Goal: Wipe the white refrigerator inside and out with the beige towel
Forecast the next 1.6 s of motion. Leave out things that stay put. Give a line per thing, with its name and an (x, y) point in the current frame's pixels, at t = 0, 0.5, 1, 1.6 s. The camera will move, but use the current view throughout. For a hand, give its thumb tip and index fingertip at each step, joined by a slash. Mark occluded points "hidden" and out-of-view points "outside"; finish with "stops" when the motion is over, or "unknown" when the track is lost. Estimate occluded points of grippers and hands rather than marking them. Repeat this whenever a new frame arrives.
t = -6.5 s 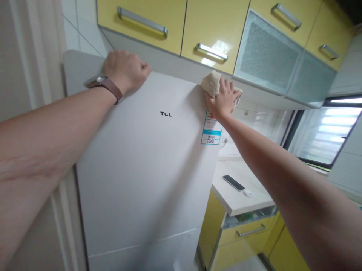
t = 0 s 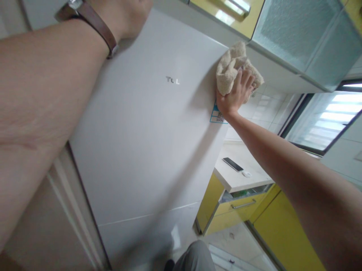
beige towel: (238, 72) (232, 89) (212, 152) (199, 187)
right hand: (220, 84)/(229, 73) (215, 105)/(224, 93) (201, 159)/(205, 148) (194, 192)/(192, 188)

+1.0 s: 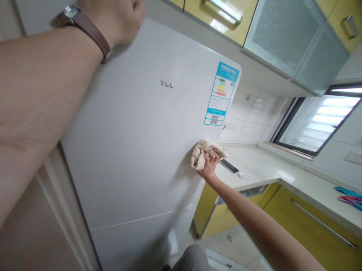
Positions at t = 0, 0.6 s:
beige towel: (206, 154) (194, 189)
right hand: (196, 160)/(200, 150) (190, 194)/(187, 189)

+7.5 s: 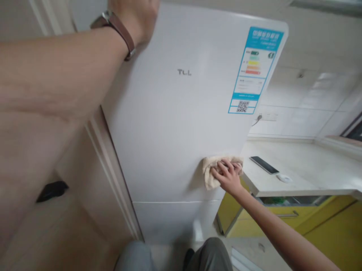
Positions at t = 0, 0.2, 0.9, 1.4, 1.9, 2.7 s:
beige towel: (221, 170) (225, 121) (242, 4) (239, 27) (232, 60) (226, 94)
left hand: (161, 3)/(156, 3) outside/(148, 6) outside/(155, 5) outside/(152, 7) outside/(149, 9) outside/(148, 8)
right hand: (218, 172)/(212, 169) (216, 127)/(212, 119) (229, 23)/outside (221, 47)/(230, 30) (215, 76)/(220, 61) (211, 105)/(216, 93)

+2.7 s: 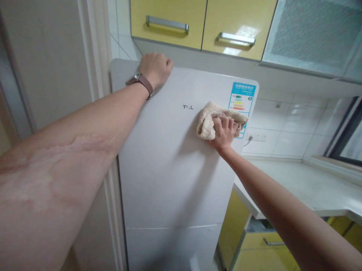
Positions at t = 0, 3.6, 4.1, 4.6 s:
beige towel: (219, 122) (208, 93) (184, 113) (187, 171)
right hand: (208, 130)/(211, 121) (195, 97)/(206, 92) (170, 127)/(168, 112) (187, 177)/(182, 181)

